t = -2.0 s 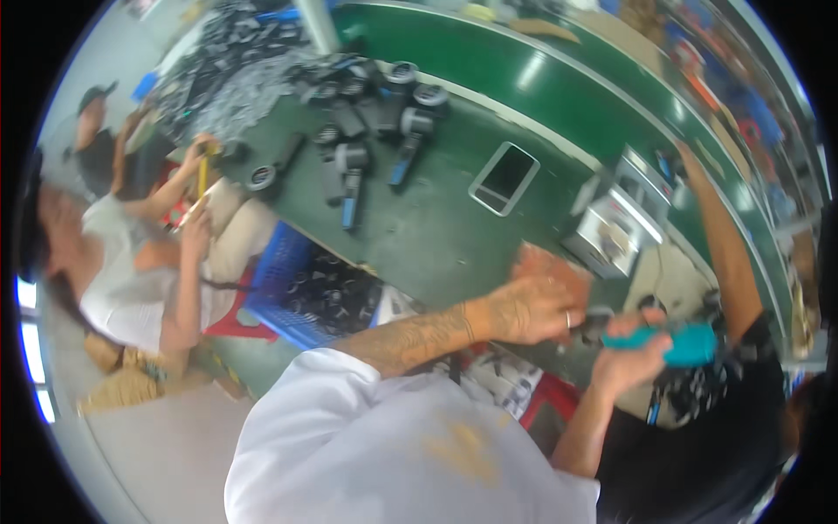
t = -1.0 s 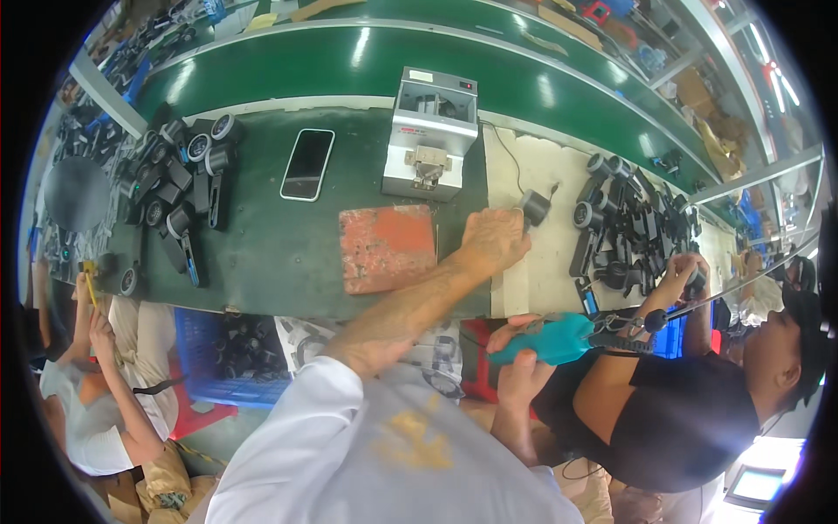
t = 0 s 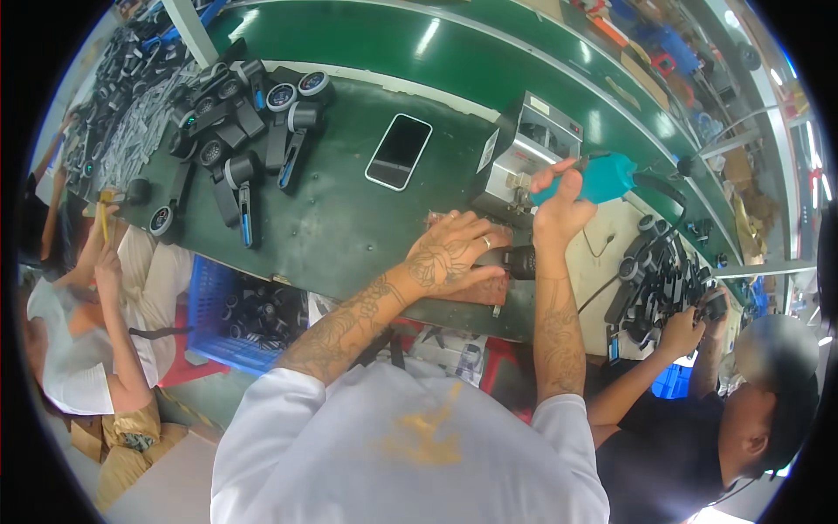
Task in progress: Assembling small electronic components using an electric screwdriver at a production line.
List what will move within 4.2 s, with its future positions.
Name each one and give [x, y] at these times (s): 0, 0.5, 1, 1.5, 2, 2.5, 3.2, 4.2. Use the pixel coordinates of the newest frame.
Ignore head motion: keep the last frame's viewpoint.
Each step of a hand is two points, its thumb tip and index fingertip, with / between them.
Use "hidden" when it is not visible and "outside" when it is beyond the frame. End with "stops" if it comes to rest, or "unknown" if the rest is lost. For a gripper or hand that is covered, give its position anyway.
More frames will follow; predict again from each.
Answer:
teal electric screwdriver: [592, 181] [600, 218] [590, 221] [593, 174] [605, 239] [593, 247] [577, 335] [611, 344]
black handheld fan: [501, 259] [502, 258] [499, 259] [505, 258] [504, 256] [500, 257] [264, 105] [264, 105]
black handheld fan: hidden hidden hidden hidden hidden hidden [628, 265] [544, 282]
left hand: [498, 274]/[506, 242] [498, 272]/[506, 241] [497, 272]/[498, 238] [498, 267]/[507, 240] [494, 262]/[503, 237] [499, 261]/[506, 241] [312, 139]/[302, 116] [525, 293]/[528, 272]
right hand: [577, 170]/[561, 163] [584, 208]/[564, 200] [569, 213]/[552, 213] [573, 161]/[557, 162] [584, 227]/[563, 216] [573, 240]/[554, 235] [556, 342]/[543, 316] [593, 353]/[567, 314]

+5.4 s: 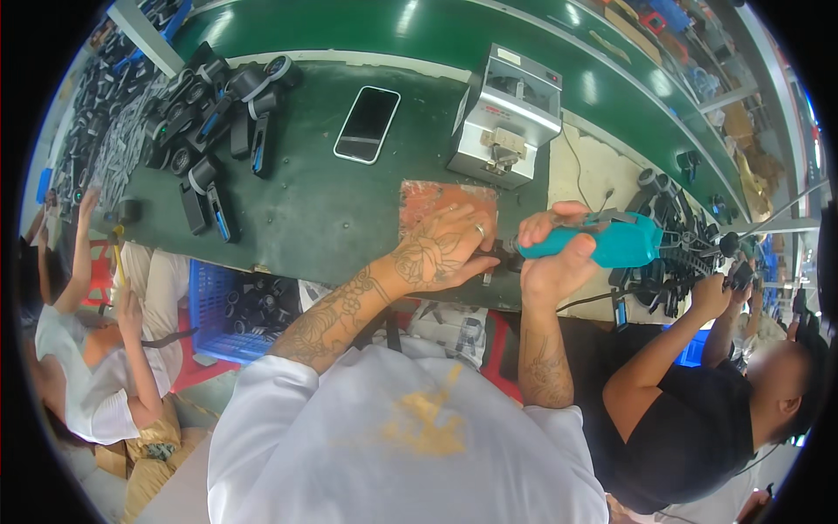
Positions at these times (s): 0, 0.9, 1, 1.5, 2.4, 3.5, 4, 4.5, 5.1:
teal electric screwdriver: [606, 242] [600, 143] [583, 127] [599, 165] [579, 164] [580, 126] [591, 199] [584, 205] [599, 315]
black handheld fan: [504, 255] [492, 239] [490, 230] [494, 226] [491, 226] [493, 227] [491, 226] [489, 223] [253, 117]
left hand: [490, 264]/[482, 245] [488, 244]/[493, 214] [488, 242]/[492, 212] [487, 236]/[491, 205] [486, 235]/[491, 205] [481, 230]/[490, 207] [479, 228]/[489, 206] [479, 227]/[488, 205] [254, 144]/[239, 130]
right hand: [588, 249]/[559, 205] [577, 133]/[554, 117] [557, 117]/[542, 110] [569, 149]/[549, 143] [552, 155]/[537, 157] [551, 114]/[534, 117] [560, 193]/[543, 178] [553, 199]/[537, 191] [594, 327]/[561, 288]

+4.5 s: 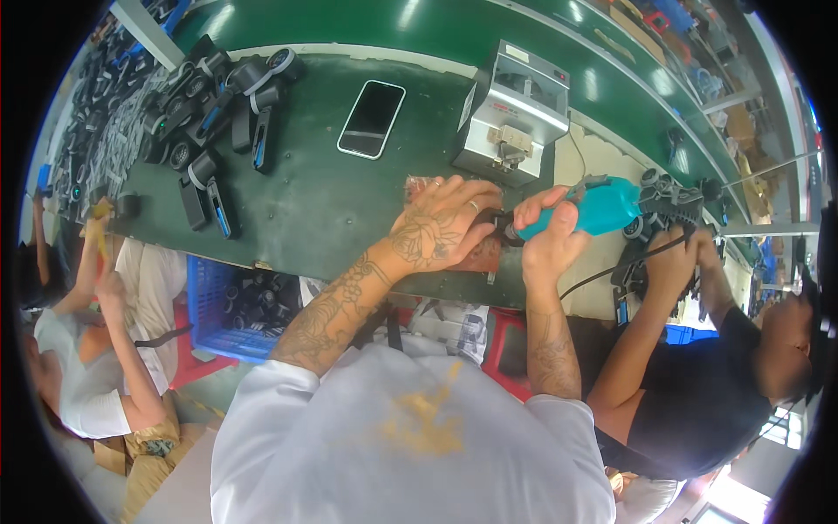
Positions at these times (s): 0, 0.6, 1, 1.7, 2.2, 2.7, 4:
teal electric screwdriver: [592, 210] [605, 318] [592, 330] [611, 300] [597, 138] [603, 167] [589, 135]
black handheld fan: [495, 224] [256, 114] [275, 141] stops
black handheld fan: hidden [600, 214] [600, 214] [521, 237] [494, 227] stops
left hand: [485, 229]/[495, 207] [257, 142]/[242, 127] [579, 212]/[561, 184] [510, 246]/[511, 225] [492, 240]/[498, 208] [494, 237]/[498, 205] [487, 229]/[498, 203]
right hand: [562, 203]/[545, 194] [600, 331]/[567, 291] [574, 350]/[547, 304] [600, 308]/[573, 271] [575, 129]/[553, 117] [578, 153]/[553, 148] [564, 120]/[548, 117]

